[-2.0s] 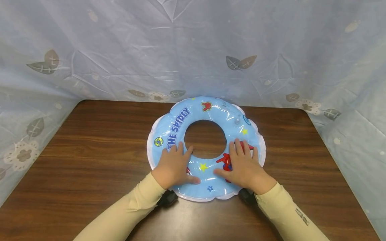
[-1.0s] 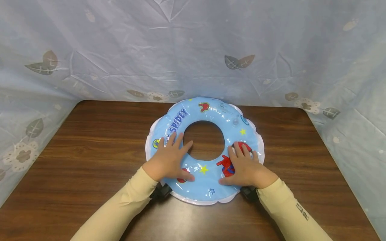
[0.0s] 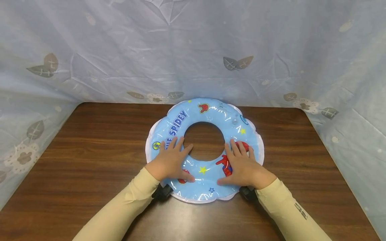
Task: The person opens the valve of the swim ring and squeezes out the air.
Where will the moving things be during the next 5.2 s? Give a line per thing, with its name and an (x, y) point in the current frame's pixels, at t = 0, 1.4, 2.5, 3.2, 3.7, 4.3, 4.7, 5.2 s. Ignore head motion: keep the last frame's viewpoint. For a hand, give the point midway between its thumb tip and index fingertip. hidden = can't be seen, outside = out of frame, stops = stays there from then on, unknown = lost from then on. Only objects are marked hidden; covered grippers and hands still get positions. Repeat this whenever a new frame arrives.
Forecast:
left hand: (193, 161) (191, 156) (186, 148) unknown

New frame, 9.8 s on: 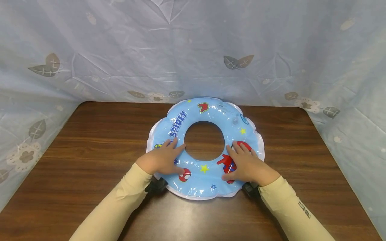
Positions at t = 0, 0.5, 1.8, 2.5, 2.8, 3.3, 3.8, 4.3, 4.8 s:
left hand: (185, 157) (185, 157) (189, 157) (194, 161) (197, 162) (190, 155) (190, 157) (190, 157) (194, 156)

